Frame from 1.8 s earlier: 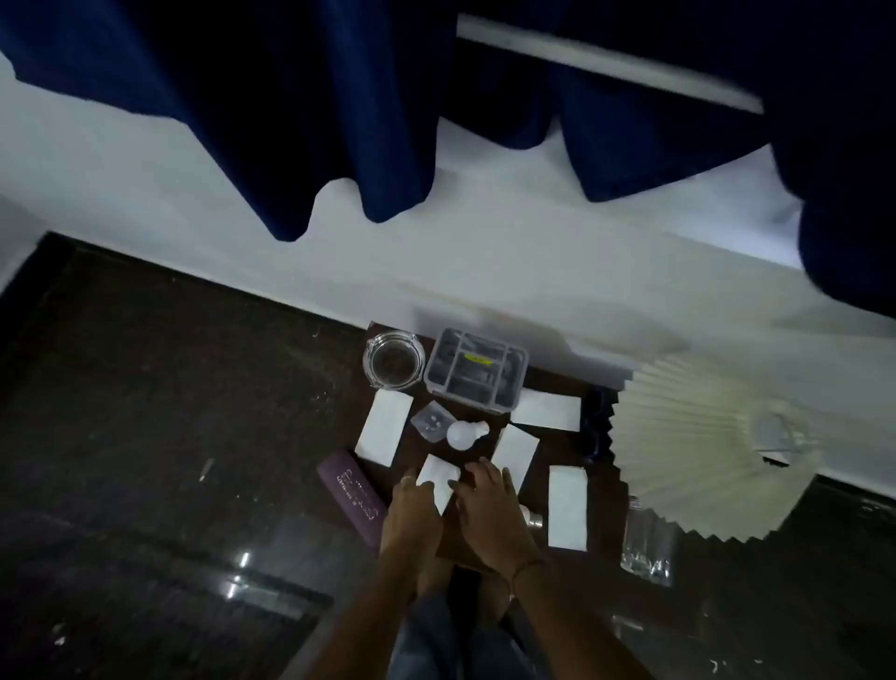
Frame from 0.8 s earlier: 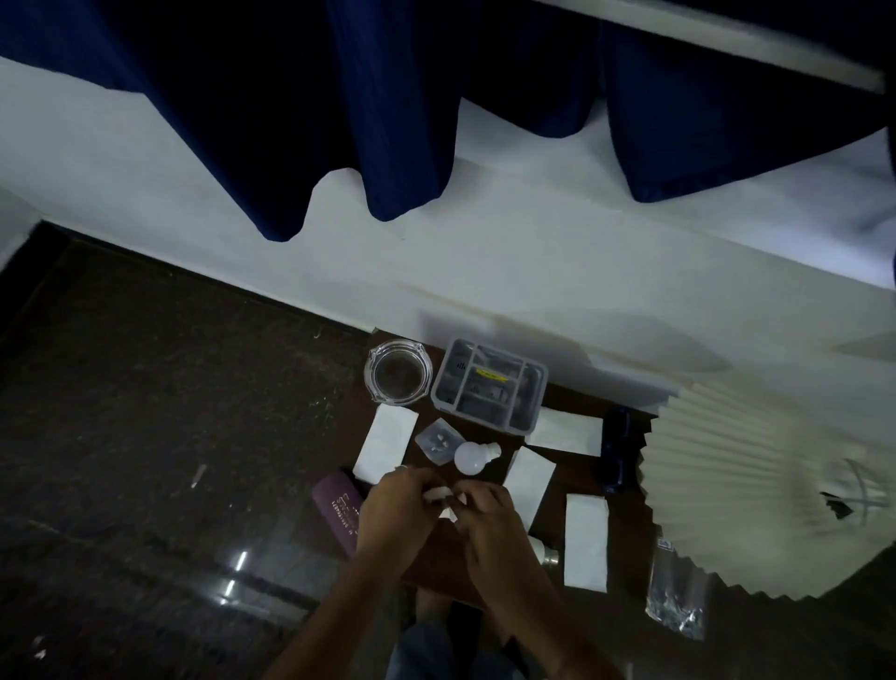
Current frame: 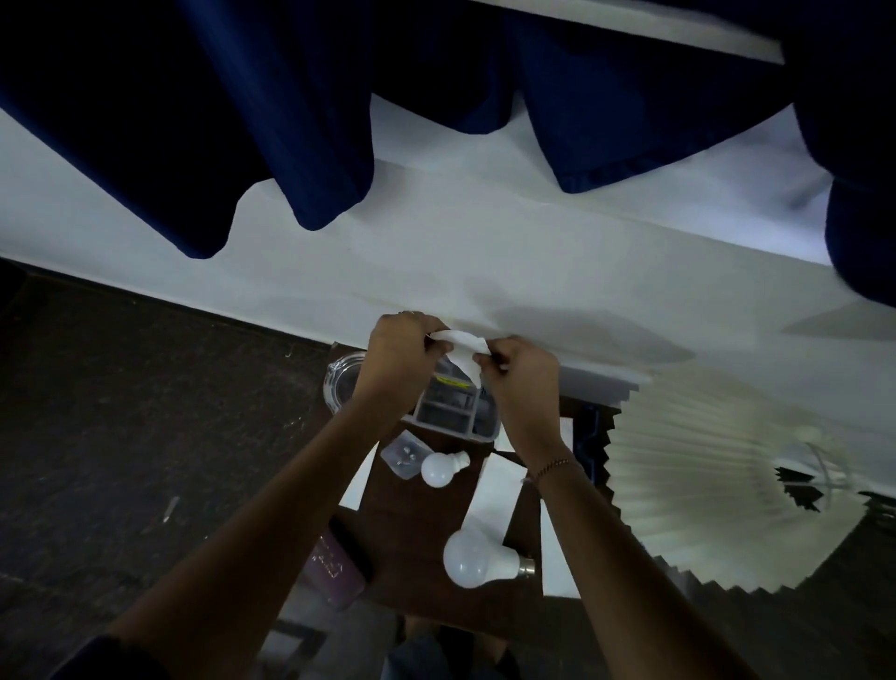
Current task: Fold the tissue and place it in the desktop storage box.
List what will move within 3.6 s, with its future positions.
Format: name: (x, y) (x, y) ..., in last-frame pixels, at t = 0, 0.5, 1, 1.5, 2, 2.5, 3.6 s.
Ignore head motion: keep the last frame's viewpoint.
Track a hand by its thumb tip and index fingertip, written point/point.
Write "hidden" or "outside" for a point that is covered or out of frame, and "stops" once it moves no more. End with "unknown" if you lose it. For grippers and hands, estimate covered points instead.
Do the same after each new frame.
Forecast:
white paper tissue: (557, 561) (557, 561) (557, 561) (567, 551) (569, 546) (538, 493) (505, 416)
left hand: (448, 339)/(449, 335) (441, 348)/(446, 335) (456, 408)/(462, 402) (529, 493)/(548, 509) (549, 495)/(549, 505) (513, 491)/(508, 467) (475, 382)/(487, 382)
right hand: (480, 351)/(478, 342) (481, 357)/(475, 346) (516, 409)/(511, 388) (588, 542)/(585, 507) (577, 537)/(575, 509) (536, 498)/(554, 460) (542, 391)/(508, 383)

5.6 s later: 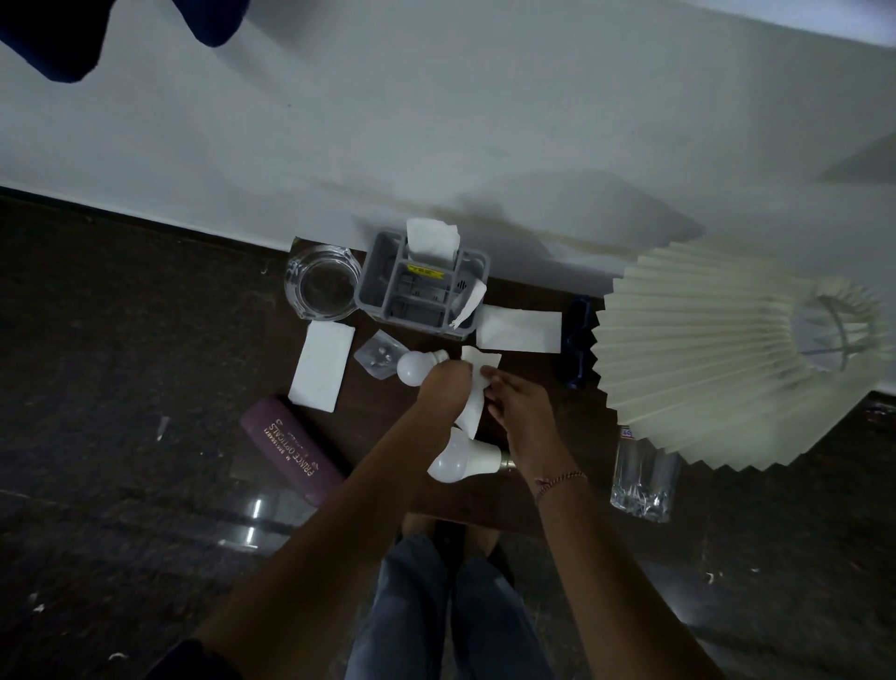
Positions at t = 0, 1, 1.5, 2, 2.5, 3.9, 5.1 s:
white paper tissue: (475, 388) (408, 270) (429, 261) (420, 274) (411, 290) stops
white paper tissue: (519, 329) (519, 329) (519, 329) (519, 329) (519, 329) (504, 374) (364, 243)
left hand: (468, 369)/(476, 369) (411, 285)/(396, 272) (406, 264)/(403, 249) (404, 268)/(402, 246) (373, 328)/(389, 316) (497, 378)/(488, 378) (360, 263)/(347, 272)
right hand: (489, 381)/(479, 372) (430, 271)/(453, 239) (448, 269)/(470, 224) (442, 273)/(446, 229) (511, 322)/(504, 303) (519, 402)/(517, 377) (396, 237)/(355, 264)

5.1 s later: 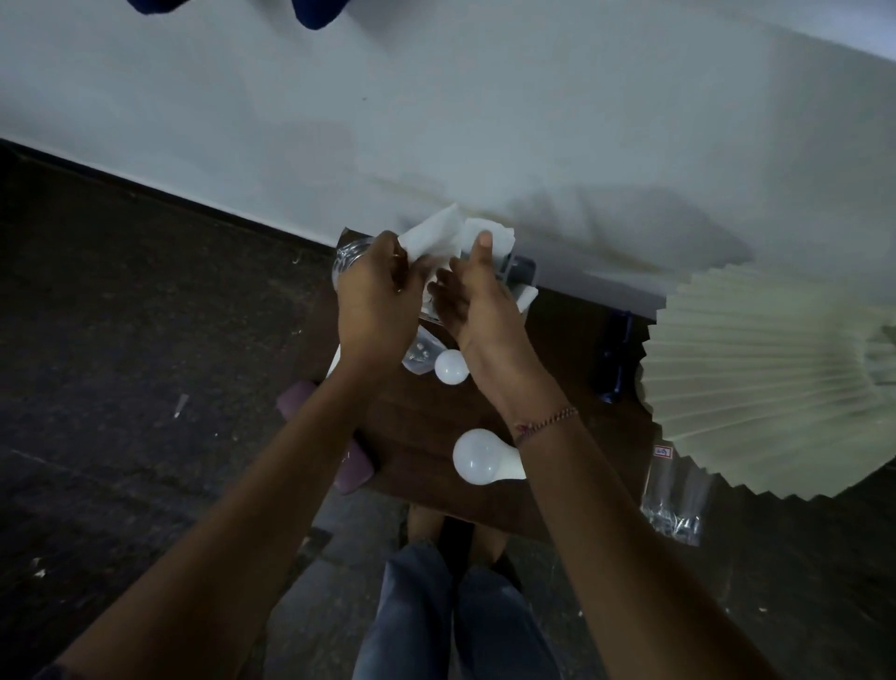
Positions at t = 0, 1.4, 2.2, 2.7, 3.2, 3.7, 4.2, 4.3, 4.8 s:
white paper tissue: (431, 237) (422, 262) stops
white paper tissue: (335, 360) (354, 350) (386, 349) (452, 282) (464, 294) (465, 292) (475, 293) (476, 295) (468, 304)
left hand: (425, 257)/(410, 264) (323, 308)/(348, 318) (372, 348)/(370, 329) (462, 284)/(442, 285) (454, 279)/(467, 268) (434, 290)/(464, 263) (445, 281)/(453, 266) (446, 281)/(452, 267) (436, 297)/(444, 284)
right hand: (469, 234)/(423, 257) (387, 324)/(362, 337) (377, 355)/(379, 350) (455, 310)/(463, 280) (475, 310)/(468, 255) (479, 307)/(468, 240) (493, 298)/(489, 268) (494, 295)/(488, 267) (485, 310)/(472, 287)

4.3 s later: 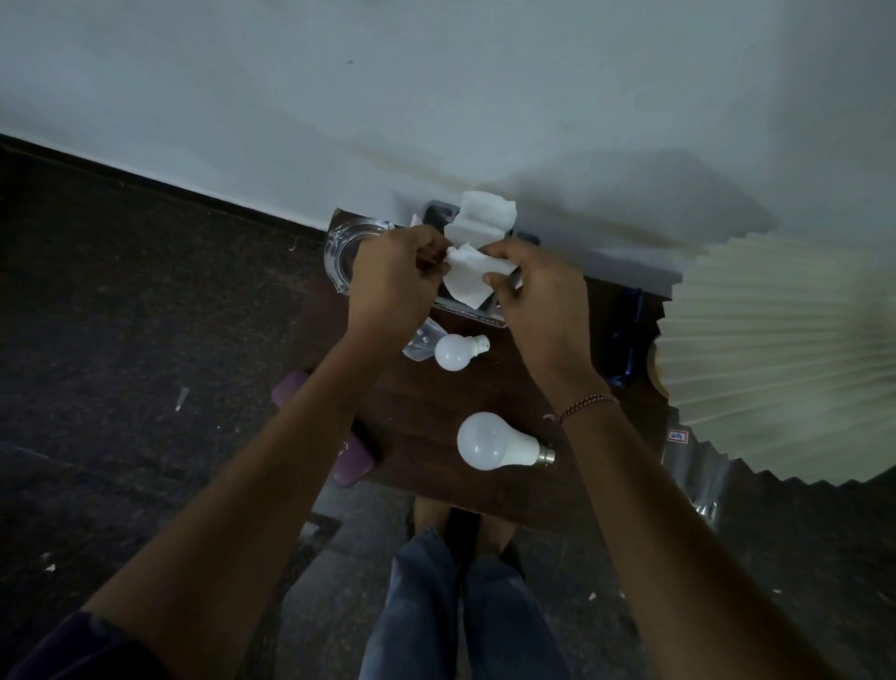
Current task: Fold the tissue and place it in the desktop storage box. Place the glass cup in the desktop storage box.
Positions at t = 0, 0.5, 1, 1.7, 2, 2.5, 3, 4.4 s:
white paper tissue: (473, 273) (465, 284) (456, 291) stops
clear drinking glass: (696, 474) (696, 474) (696, 474) (696, 474) (696, 474) (680, 473) (672, 489) (343, 245)
left hand: (440, 259)/(446, 244) (430, 277)/(439, 263) (436, 303)/(444, 299) (519, 405)/(537, 410) (596, 455)/(618, 461) (674, 480)/(675, 477) (671, 475)/(669, 485) (262, 150)/(344, 186)
right hand: (492, 273)/(486, 243) (484, 290)/(469, 265) (514, 327)/(501, 298) (584, 432)/(569, 408) (655, 480)/(644, 456) (695, 467)/(731, 461) (705, 489)/(701, 474) (327, 132)/(345, 232)

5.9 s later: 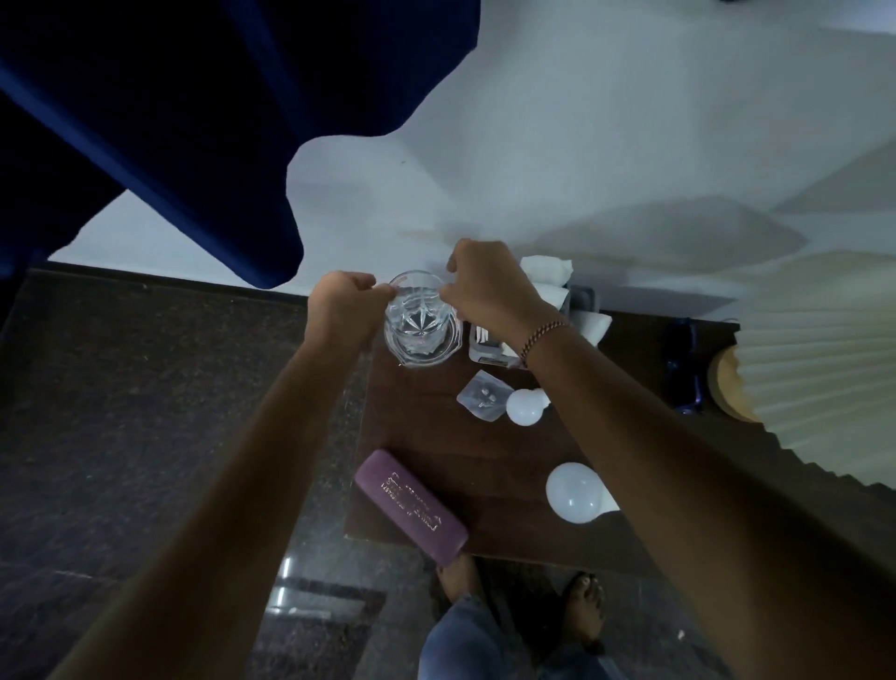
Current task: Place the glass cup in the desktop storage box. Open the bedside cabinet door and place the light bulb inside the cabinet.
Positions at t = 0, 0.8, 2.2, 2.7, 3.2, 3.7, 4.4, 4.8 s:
dark wooden cabinet door: hidden hidden (439, 513) (436, 519) (419, 562) (392, 603) (359, 614) (365, 614)
dark wooden cabinet door: hidden hidden (659, 518) (665, 528) (677, 580) (716, 615) (743, 623) (750, 624)
left hand: (391, 286)/(384, 298) (486, 486)/(502, 471) (554, 564)/(524, 548) (552, 589)/(518, 584) (512, 670)/(490, 658) outside outside outside
right hand: (451, 277)/(455, 264) (670, 514)/(643, 501) (616, 577)/(617, 569) (603, 597)/(623, 592) outside/(672, 679) outside outside outside

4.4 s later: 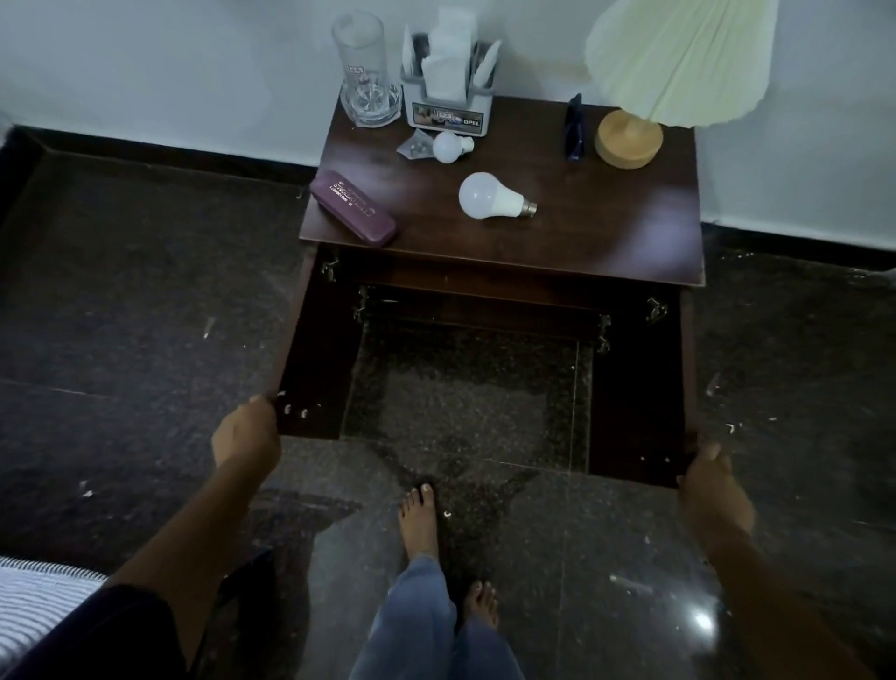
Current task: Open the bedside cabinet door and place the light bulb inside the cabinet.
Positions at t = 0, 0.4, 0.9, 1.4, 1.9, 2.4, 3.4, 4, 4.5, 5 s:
large white light bulb: (491, 198) (491, 198) (491, 198) (491, 197) (482, 252) (486, 301) (469, 248) (471, 248) (474, 255) (472, 258)
left hand: (261, 425)/(261, 417) (318, 393)/(292, 341) (486, 234)/(448, 186) (466, 226)/(460, 189) (449, 274)/(446, 247) (454, 320)/(446, 295) (444, 246)/(446, 248) (447, 254)/(448, 255) (450, 259)/(448, 257) (446, 264)/(448, 260)
right hand: (695, 487)/(707, 459) (647, 421)/(684, 384) (534, 249)/(565, 225) (515, 229)/(533, 214) (526, 281)/(531, 266) (530, 331)/(533, 310) (503, 262)/(505, 256) (504, 263)/(507, 258) stops

